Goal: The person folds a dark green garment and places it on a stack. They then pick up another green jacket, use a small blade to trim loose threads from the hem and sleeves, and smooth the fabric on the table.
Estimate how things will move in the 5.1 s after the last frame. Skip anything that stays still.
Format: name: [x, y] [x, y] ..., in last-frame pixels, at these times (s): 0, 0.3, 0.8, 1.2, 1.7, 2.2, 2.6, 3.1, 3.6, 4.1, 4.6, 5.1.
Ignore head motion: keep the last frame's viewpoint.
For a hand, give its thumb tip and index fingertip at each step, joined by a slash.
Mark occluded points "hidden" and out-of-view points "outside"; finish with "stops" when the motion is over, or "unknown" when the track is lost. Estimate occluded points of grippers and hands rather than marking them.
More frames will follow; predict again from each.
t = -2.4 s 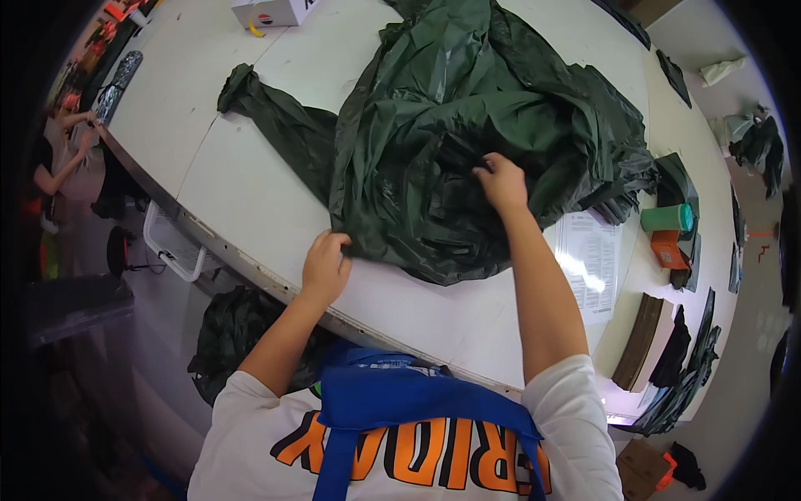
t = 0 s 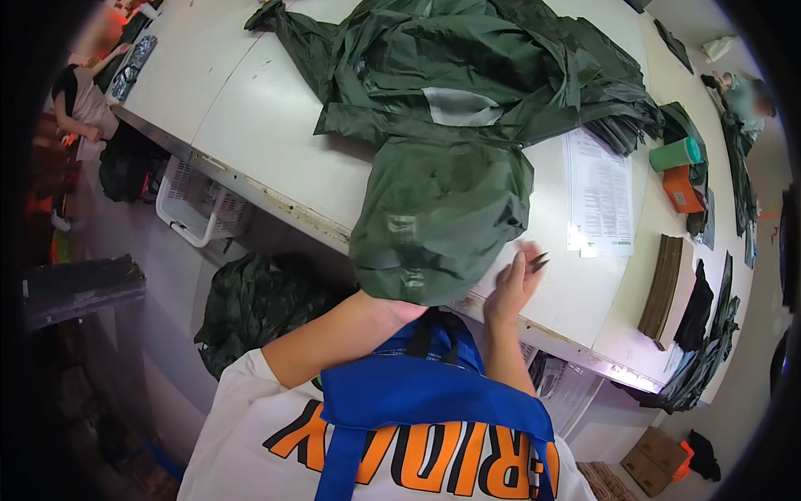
dark green hooded jacket: [451, 100] [447, 106] [456, 116] [461, 124] [460, 126] [452, 131] [450, 134] [450, 135] [450, 132] [446, 126] [451, 121] [451, 120]
small red thread snips: [537, 263] [552, 259] [583, 274] [609, 231] [459, 303] [502, 272] [529, 250] [556, 226] [561, 228] [413, 287] [503, 275] [573, 263]
left hand: [403, 221]/[441, 212] [428, 242]/[446, 229] [391, 247]/[394, 214] [429, 227]/[440, 199] [396, 209]/[400, 205] [343, 206]/[340, 200] [443, 289]/[451, 274] [428, 243]/[425, 202] [375, 205]/[364, 204] [352, 221]/[328, 208] [451, 251]/[445, 218] [452, 263]/[450, 242]
right hand: [508, 251]/[509, 238] [551, 255]/[545, 254] [566, 277]/[569, 263] [597, 234]/[595, 239] [468, 299]/[474, 280] [491, 308]/[491, 291] [559, 247]/[562, 244] [543, 225]/[554, 226] [550, 234]/[555, 228] [420, 292]/[405, 268] [548, 266]/[549, 260] [520, 241]/[519, 228]

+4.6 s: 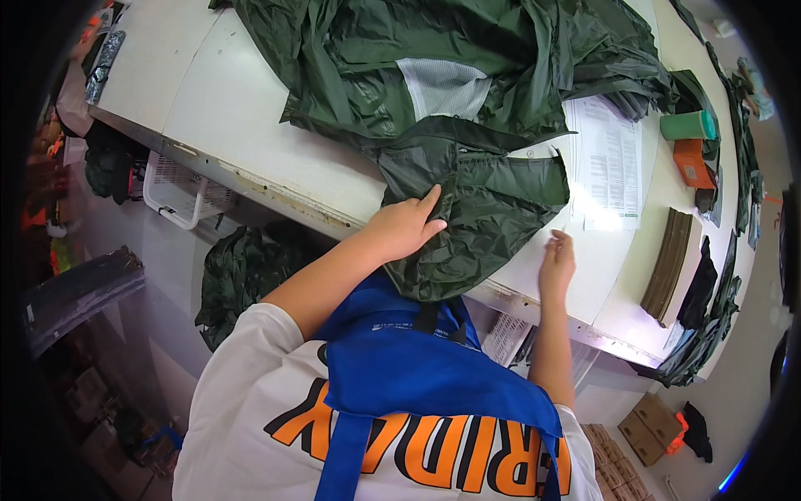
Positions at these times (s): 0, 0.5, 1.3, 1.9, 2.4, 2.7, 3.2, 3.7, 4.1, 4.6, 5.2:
dark green hooded jacket: [438, 81] [437, 80] [431, 77] [427, 83] [432, 91] [431, 88] [429, 71] [425, 48] [412, 35] [411, 17] [411, 20]
small red thread snips: [498, 256] [576, 242] [576, 242] [580, 238] [521, 191] [562, 219] stops
left hand: [441, 227]/[434, 190] [443, 240]/[440, 216] [430, 225]/[442, 194] [421, 186]/[413, 176] [412, 181]/[406, 171] [413, 202]/[425, 183] [407, 207]/[413, 192] [431, 216]/[431, 204] [440, 212]/[433, 199] [438, 182]/[433, 176] [434, 193]/[431, 176]
right hand: [548, 241]/[549, 234] [517, 217]/[516, 201] [448, 150]/[441, 136] [574, 246]/[584, 236] [521, 204]/[527, 188] [499, 262]/[490, 232] [454, 210]/[478, 205] [451, 230]/[450, 206] [455, 206]/[450, 191] [460, 174]/[467, 143] [448, 168]/[459, 135]

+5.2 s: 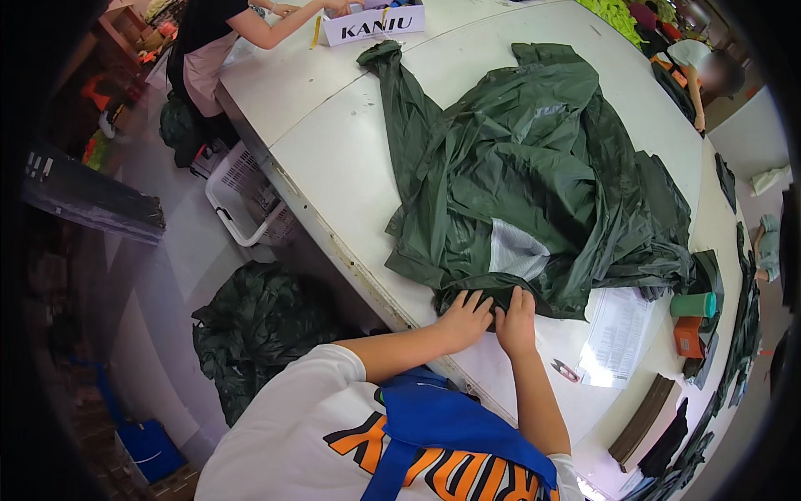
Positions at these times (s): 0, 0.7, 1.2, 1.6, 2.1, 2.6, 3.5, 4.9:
dark green hooded jacket: [519, 182] [524, 191] [520, 210] [522, 220] [520, 226] [522, 243] [509, 262] [552, 218]
left hand: [482, 326]/[485, 312] [469, 292]/[480, 279] [485, 299]/[490, 292] [506, 337]/[512, 332] [521, 338]/[514, 337] [450, 312]/[441, 312] [492, 308]/[491, 299] [467, 318]/[465, 315]
right hand: [500, 311]/[518, 289] [518, 308]/[527, 301] [509, 314]/[515, 302] [541, 338]/[542, 318] [534, 336]/[538, 327] [549, 362]/[553, 360] [485, 366]/[484, 359] [688, 337]/[690, 329]

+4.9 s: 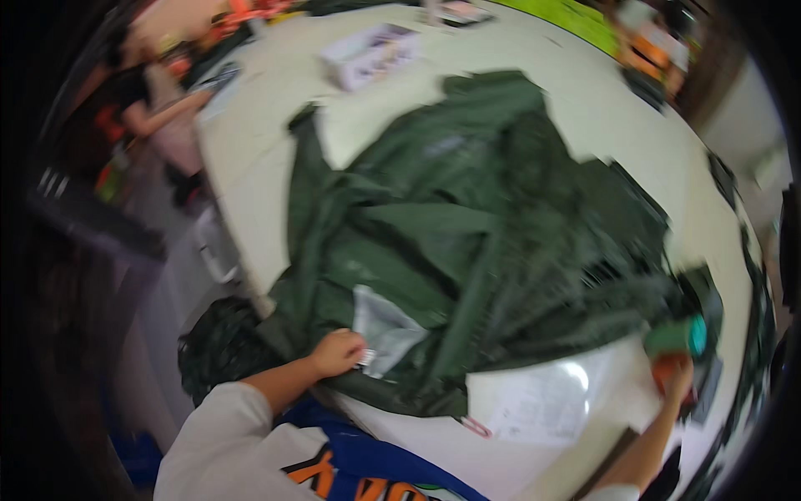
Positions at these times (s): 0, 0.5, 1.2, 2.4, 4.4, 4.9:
dark green hooded jacket: [457, 244] [424, 254] [390, 286] [307, 277] [340, 260] [448, 256]
small red thread snips: [476, 427] [476, 427] [503, 441] [253, 331] hidden hidden
left hand: [360, 355]/[358, 352] [369, 356]/[367, 352] [282, 322]/[285, 317] [269, 354]/[270, 321] [310, 394]/[312, 387] [285, 201]/[258, 189]
right hand: [676, 357]/[679, 347] [604, 392]/[622, 377] [512, 452]/[515, 441] [288, 349]/[287, 328] [320, 347]/[342, 333] [457, 430]/[468, 432]

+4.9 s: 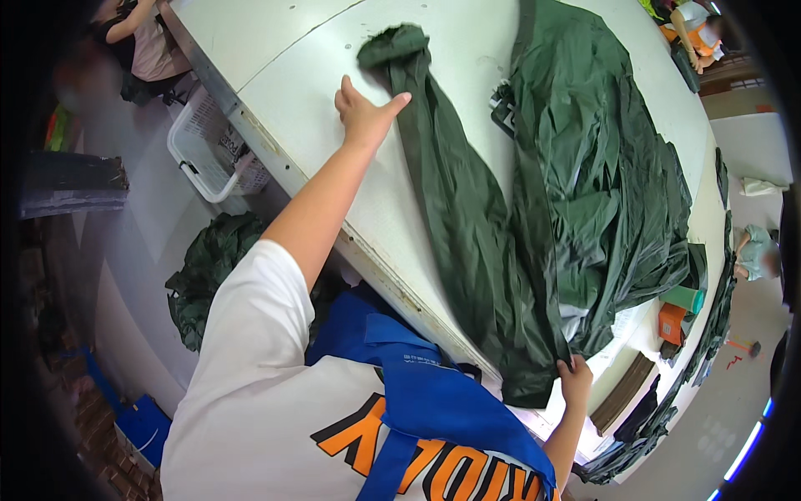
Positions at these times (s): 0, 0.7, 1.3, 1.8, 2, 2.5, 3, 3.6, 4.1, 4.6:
dark green hooded jacket: [563, 200] [583, 160] [580, 202] [586, 231] [586, 238] [595, 249] [598, 248] [596, 227] [567, 219] [587, 259]
small red thread snips: hidden hidden [588, 290] [613, 326] [569, 343] [558, 349] [604, 334] [583, 324] [554, 250] hidden
left hand: [408, 102]/[350, 75] [464, 238]/[473, 228] [491, 291]/[520, 263] [502, 322]/[507, 321] [505, 321]/[511, 321] [518, 334]/[523, 335] [518, 349]/[525, 339] [480, 315]/[489, 312] [205, 167]/[208, 116] [396, 265]/[396, 259]
right hand: [566, 361]/[572, 362] [569, 225]/[566, 223] [552, 293]/[552, 280] [587, 338]/[590, 307] [548, 357]/[575, 332] [546, 364]/[574, 340] [583, 367]/[585, 307] [549, 310]/[566, 324] [543, 245]/[548, 239] [645, 310]/[643, 312]

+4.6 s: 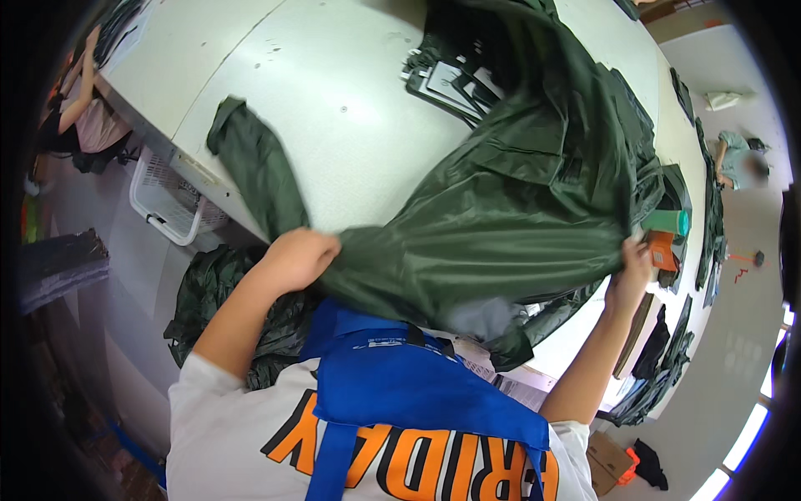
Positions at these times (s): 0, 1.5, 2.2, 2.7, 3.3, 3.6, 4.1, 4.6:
dark green hooded jacket: [526, 200] [532, 193] [534, 189] [530, 188] [527, 196] [527, 197] [529, 195] [507, 184]
small red thread snips: hidden [563, 293] [503, 223] [523, 214] [505, 223] [504, 221] [505, 221] [604, 228]
left hand: [333, 257]/[332, 251] [458, 237]/[472, 221] [465, 218]/[474, 189] [471, 218]/[486, 198] [470, 208]/[472, 202] [473, 212]/[475, 205] [474, 212]/[477, 204] [349, 230]/[364, 211]
right hand: [616, 241]/[614, 243] [549, 289]/[554, 274] [492, 223]/[502, 217] [505, 218]/[508, 218] [501, 230]/[515, 215] [501, 228]/[512, 215] [502, 228]/[513, 217] [594, 218]/[609, 216]

